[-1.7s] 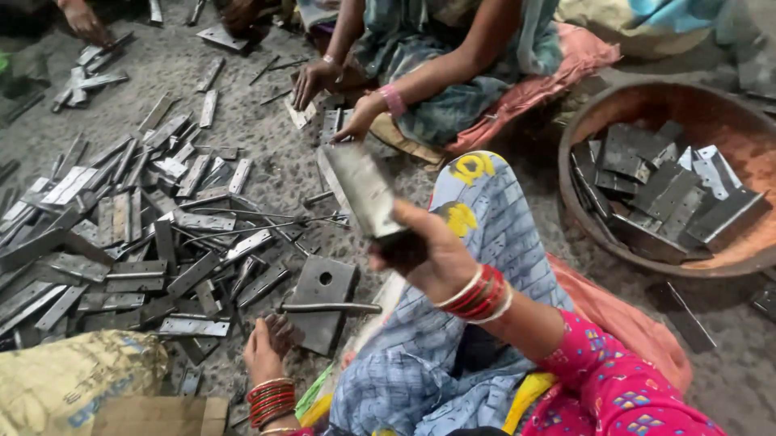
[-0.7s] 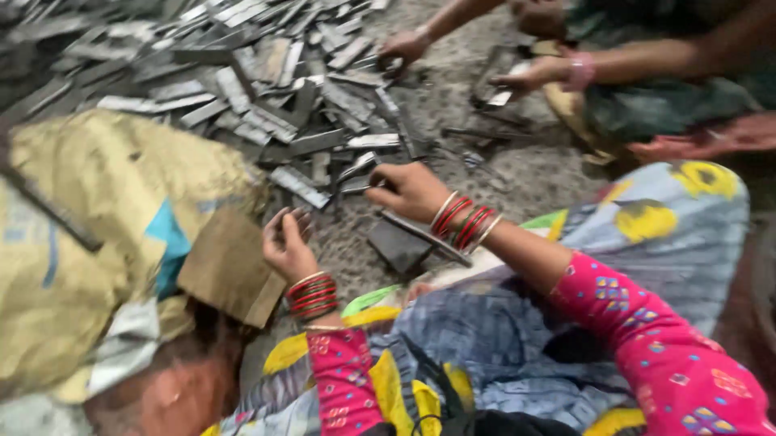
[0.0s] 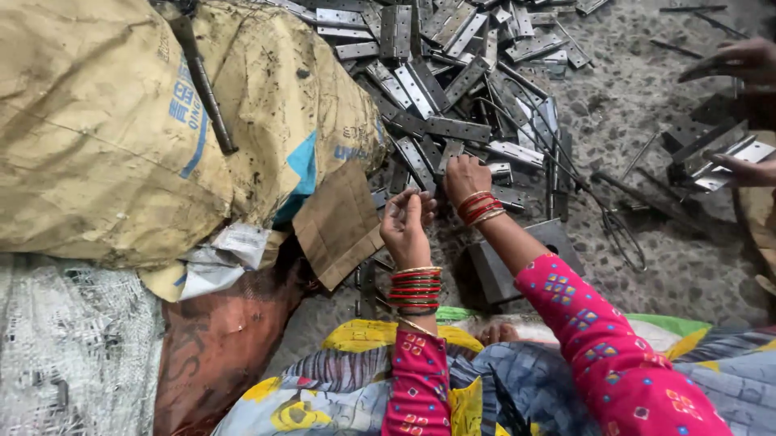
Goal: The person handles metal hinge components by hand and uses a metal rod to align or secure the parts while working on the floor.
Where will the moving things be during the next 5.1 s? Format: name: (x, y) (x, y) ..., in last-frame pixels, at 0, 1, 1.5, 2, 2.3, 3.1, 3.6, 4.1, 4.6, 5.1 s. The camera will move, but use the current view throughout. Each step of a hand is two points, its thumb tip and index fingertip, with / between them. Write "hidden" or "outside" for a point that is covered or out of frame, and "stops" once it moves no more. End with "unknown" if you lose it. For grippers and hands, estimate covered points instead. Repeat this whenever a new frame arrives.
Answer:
steel hinge leaf: (451, 155) (474, 202) (459, 185) (422, 178) (439, 183) (478, 203) (476, 196) (474, 196) (476, 199) (456, 214)
steel hinge leaf: hidden (363, 292) (363, 292) (380, 269) (406, 257) (510, 208) (506, 205) (507, 207) (503, 210) (486, 222)
left hand: (413, 196)/(414, 191) (470, 216)/(466, 206) (456, 206)/(453, 198) (432, 200)/(430, 195) (439, 200)/(432, 190) (478, 211)/(474, 201) (476, 209)/(472, 202) (476, 209)/(470, 201) (478, 211)/(472, 205) (476, 212)/(467, 207)
right hand: (446, 175)/(454, 169) (525, 205)/(511, 202) (378, 285)/(393, 282) (383, 269)/(390, 262) (456, 235)/(456, 230) (523, 199)/(529, 187) (521, 200)/(524, 192) (517, 198)/(523, 193) (512, 200)/(516, 195) (494, 210)/(497, 204)

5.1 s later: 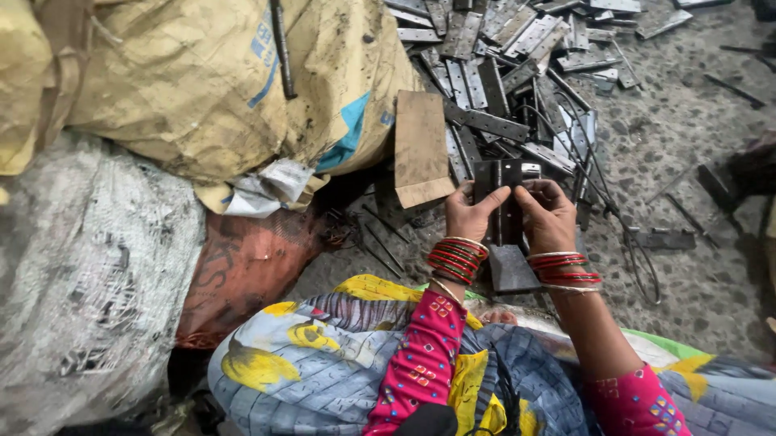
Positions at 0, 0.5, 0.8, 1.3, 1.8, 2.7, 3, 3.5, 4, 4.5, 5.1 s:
steel hinge leaf: (485, 188) (465, 186) hidden hidden hidden hidden hidden hidden hidden hidden hidden
steel hinge leaf: (512, 197) (485, 199) hidden hidden hidden (502, 210) (499, 208) (503, 210) (498, 207) (485, 206) (485, 200)
brown cardboard piece: (422, 148) (422, 148) (416, 135) (417, 105) (247, 23) (253, 63) stops
thin metal hinge pin: hidden hidden hidden hidden hidden (370, 213) (370, 213) (372, 213) (515, 185) (519, 239) (519, 236)
left hand: (504, 188)/(496, 184) (474, 184)/(465, 181) (493, 219)/(487, 203) (496, 201)/(483, 197) (504, 203)/(491, 194) (514, 227)/(501, 222) (512, 226)/(498, 217) (513, 227)/(497, 215) (486, 194)/(482, 198) (466, 189)/(450, 196) (465, 186)/(453, 198)
right hand: (521, 190)/(525, 186) (491, 151)/(495, 146) (387, 196)/(381, 169) (412, 97)/(411, 92) (236, 86)/(211, 49) (381, 240)/(389, 235) (390, 240)/(393, 237) (385, 238)/(389, 231) (533, 212)/(542, 206) (555, 271)/(559, 266) (550, 267)/(557, 259)

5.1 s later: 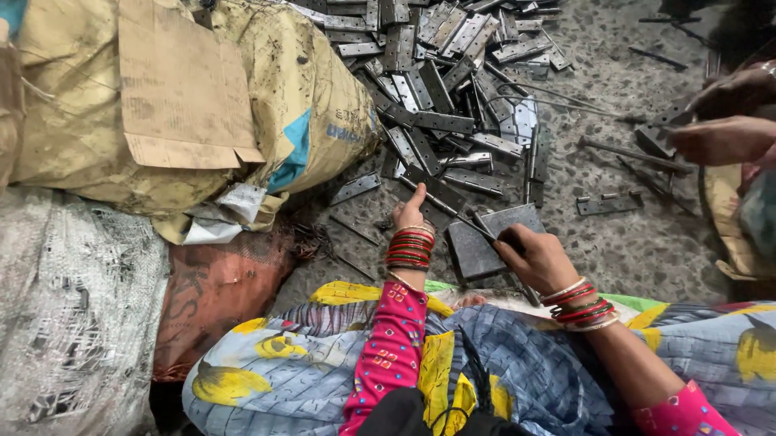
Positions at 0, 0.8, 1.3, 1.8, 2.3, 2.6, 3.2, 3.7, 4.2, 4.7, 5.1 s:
steel hinge leaf: hidden (430, 193) (446, 190) (445, 196) (435, 192) (463, 207) (466, 214) (473, 221) (477, 218) (484, 218) (466, 209)
steel hinge leaf: (439, 194) (452, 190) (475, 197) (475, 201) (463, 194) (478, 205) (480, 215) (483, 226) (490, 219) (495, 221) (487, 214)
thick metal rod: (503, 257) (503, 257) (503, 257) (503, 257) (503, 257) (496, 245) (510, 221) (488, 203) (514, 187) (530, 198) (517, 198)
left hand: (418, 183)/(410, 197) (437, 181)/(427, 191) (464, 189)/(449, 203) (460, 193)/(452, 195) (450, 188)/(444, 191) (475, 206)/(466, 197) (476, 213)/(465, 203) (479, 214)/(478, 201) (485, 218)/(481, 204) (488, 220)/(485, 205) (478, 215)/(468, 211)
right hand: (497, 246)/(504, 238) (493, 249)/(496, 244) (494, 241)/(487, 244) (491, 248)/(496, 250) (490, 252)/(499, 243) (504, 270)/(522, 261) (516, 234)/(526, 242) (502, 230)/(514, 235) (524, 231)/(530, 229) (524, 229)/(532, 223) (522, 227)/(534, 233)

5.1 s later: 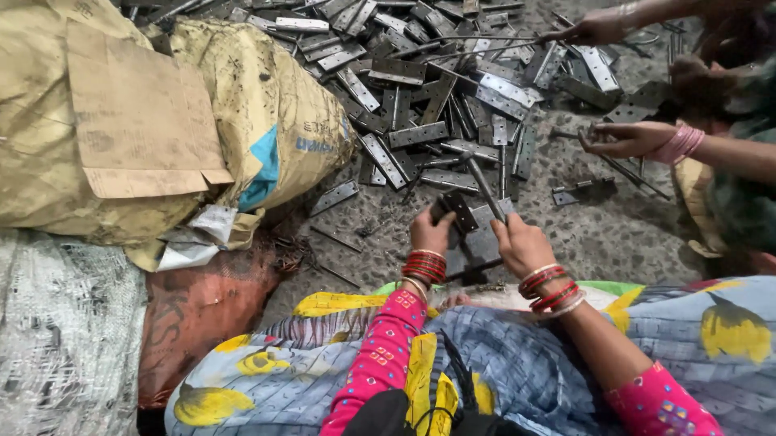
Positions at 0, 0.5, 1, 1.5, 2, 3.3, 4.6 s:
steel hinge leaf: (441, 208) (444, 217) (456, 218) (468, 216) (457, 215) (461, 215) (457, 206)
steel hinge leaf: (462, 212) (459, 206) (470, 206) (483, 207) (473, 218) (475, 213) (462, 202)
thick metal rod: (487, 194) (498, 263) stops
left hand: (453, 214)/(444, 209) (426, 192)/(433, 208) (419, 182)/(447, 185) (437, 197)/(450, 203) (452, 211)/(452, 208) (453, 206)/(459, 200) (447, 202)/(448, 194)
right hand: (495, 223)/(508, 227) (499, 223)/(506, 227) (493, 216)/(483, 218) (501, 224)/(492, 221) (488, 239)/(487, 221) (491, 230)/(486, 222) (483, 238)/(491, 227)

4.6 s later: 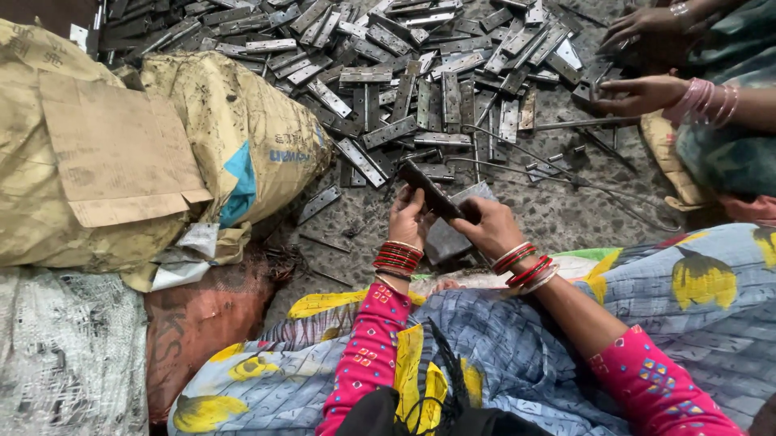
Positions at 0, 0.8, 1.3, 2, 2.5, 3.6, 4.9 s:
steel hinge leaf: (428, 194) (422, 191) (425, 193) (430, 189) (430, 190) outside hidden
steel hinge leaf: (433, 189) (424, 198) (427, 188) (434, 185) (435, 184) outside hidden
left hand: (419, 191)/(420, 184) (419, 192)/(422, 170) (421, 190)/(423, 172) (419, 190)/(421, 180) (419, 192)/(420, 187) (426, 212)/(428, 205) (353, 210)/(357, 204)
right hand: (455, 221)/(462, 209) (459, 213)/(462, 205) (460, 209)/(464, 199) (456, 212)/(463, 202) (453, 211)/(461, 202) outside (416, 207)/(426, 200)

